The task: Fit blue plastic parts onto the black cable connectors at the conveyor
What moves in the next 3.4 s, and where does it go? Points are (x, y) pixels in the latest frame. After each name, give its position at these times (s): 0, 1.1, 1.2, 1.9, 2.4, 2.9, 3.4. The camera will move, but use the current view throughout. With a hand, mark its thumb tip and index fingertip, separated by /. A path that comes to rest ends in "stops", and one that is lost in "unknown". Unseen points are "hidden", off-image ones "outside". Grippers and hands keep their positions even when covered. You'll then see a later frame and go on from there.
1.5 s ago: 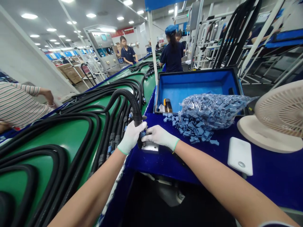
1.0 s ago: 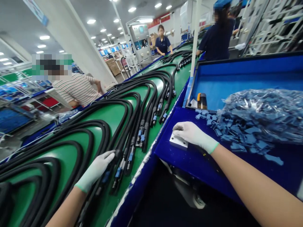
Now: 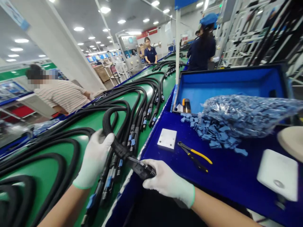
black corrugated hose with connector: (109, 129) (130, 140) (131, 140) (133, 140) (136, 140) (136, 136) (136, 149)
yellow-handled pliers: (194, 156) (174, 157) (174, 157) (173, 159) (174, 159) (184, 151) (193, 157)
left hand: (114, 137)/(112, 131) (162, 145)/(164, 142) (162, 145)/(165, 143) (169, 141)/(170, 134) (178, 142)/(180, 135) (175, 142)/(173, 131) (182, 160)/(188, 161)
right hand: (145, 188)/(138, 167) (178, 169)/(167, 153) (177, 167)/(164, 149) (179, 167)/(176, 160) (179, 164)/(178, 160) (195, 166)/(187, 147) (187, 172)/(182, 153)

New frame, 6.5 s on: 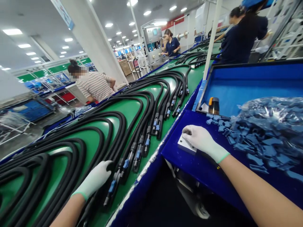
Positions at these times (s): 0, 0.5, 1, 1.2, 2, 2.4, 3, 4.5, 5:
black corrugated hose with connector: hidden (95, 128) (143, 127) (148, 147) (155, 133) (155, 134) (160, 134) (149, 149) (158, 132)
yellow-handled pliers: (211, 161) (211, 161) (211, 161) (211, 161) (198, 163) (199, 163) (203, 163) (232, 172) (232, 172)
left hand: (113, 170)/(113, 162) (94, 139)/(96, 142) (156, 140)/(155, 133) (180, 174)/(189, 176) (196, 146)/(194, 141) (197, 149)/(197, 146) (210, 145)/(213, 138) (210, 173)/(214, 142) (184, 148)/(186, 146)
right hand: (185, 135)/(184, 134) (173, 149)/(170, 146) (180, 196)/(173, 176) (212, 202)/(209, 191) (215, 178)/(200, 161) (214, 176)/(204, 166) (211, 172)/(207, 160) (225, 190)/(217, 152) (214, 202)/(210, 176)

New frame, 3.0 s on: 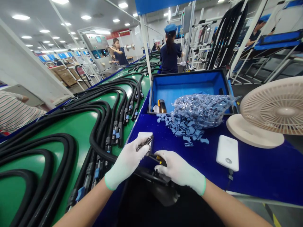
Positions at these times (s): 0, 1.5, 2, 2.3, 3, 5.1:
black corrugated hose with connector: (102, 153) (92, 176) (101, 152) (100, 117) (120, 100) (54, 225)
yellow-handled pliers: (159, 160) (171, 159) stops
small blue plastic part: hidden hidden hidden (187, 145) (149, 142) outside
left hand: (149, 146)/(152, 138) (156, 169)/(157, 141) (130, 157)/(133, 155) (127, 138)/(127, 135) (138, 125)/(137, 122) (77, 162)/(76, 151)
right hand: (157, 167)/(154, 159) (163, 179)/(157, 149) (156, 195)/(151, 173) (190, 148)/(189, 146) (151, 146)/(147, 145) (116, 218)/(108, 195)

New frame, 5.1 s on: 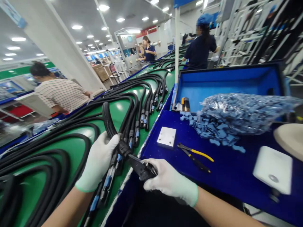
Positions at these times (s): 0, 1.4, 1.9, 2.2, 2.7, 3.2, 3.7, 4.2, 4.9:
black corrugated hose with connector: (109, 125) (138, 135) (138, 137) (142, 136) (143, 133) (148, 146) (149, 138) (152, 115) (155, 95)
yellow-handled pliers: (195, 157) (175, 153) (176, 156) (173, 155) (193, 154) stops
left hand: (120, 138)/(118, 130) (162, 143)/(164, 142) (171, 139)/(172, 135) (170, 140)/(169, 135) (173, 139)/(172, 129) (178, 158)/(184, 160) (179, 155)/(179, 150) unknown
right hand: (146, 191)/(139, 171) (178, 166)/(169, 155) (179, 163)/(175, 155) (176, 158)/(176, 157) (185, 166)/(182, 148) (184, 171)/(182, 155) (188, 162)/(186, 147) (215, 142)/(218, 143) (180, 135)/(178, 134)

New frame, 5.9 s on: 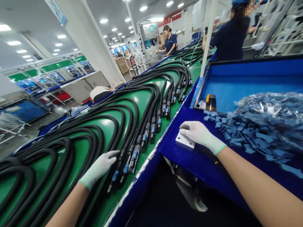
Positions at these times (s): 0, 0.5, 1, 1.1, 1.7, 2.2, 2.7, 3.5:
black corrugated hose with connector: hidden hidden (102, 116) (113, 112) (138, 145) (147, 136) (148, 137) (150, 136)
yellow-handled pliers: (212, 159) (212, 159) (212, 159) (212, 159) (215, 158) (200, 156) (197, 157) (200, 159)
right hand: (183, 131)/(181, 131) (184, 132)/(181, 130) (153, 184)/(149, 155) (147, 198)/(145, 158) (223, 175)/(224, 166) (216, 171)/(205, 168) (204, 171)/(203, 168) (212, 168)/(209, 167)

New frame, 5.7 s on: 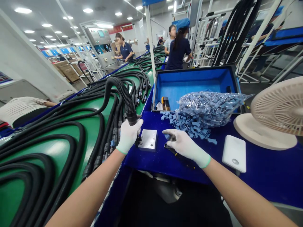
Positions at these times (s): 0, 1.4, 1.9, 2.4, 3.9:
black corrugated hose with connector: (126, 96) (71, 208) (71, 208) hidden hidden
black corrugated hose with connector: hidden outside outside (92, 141) (94, 159)
yellow-handled pliers: (179, 156) (179, 156) (179, 156) (179, 156) (158, 158)
small blue plastic part: (167, 136) outside outside hidden hidden
left hand: (143, 122)/(141, 118) outside outside unknown

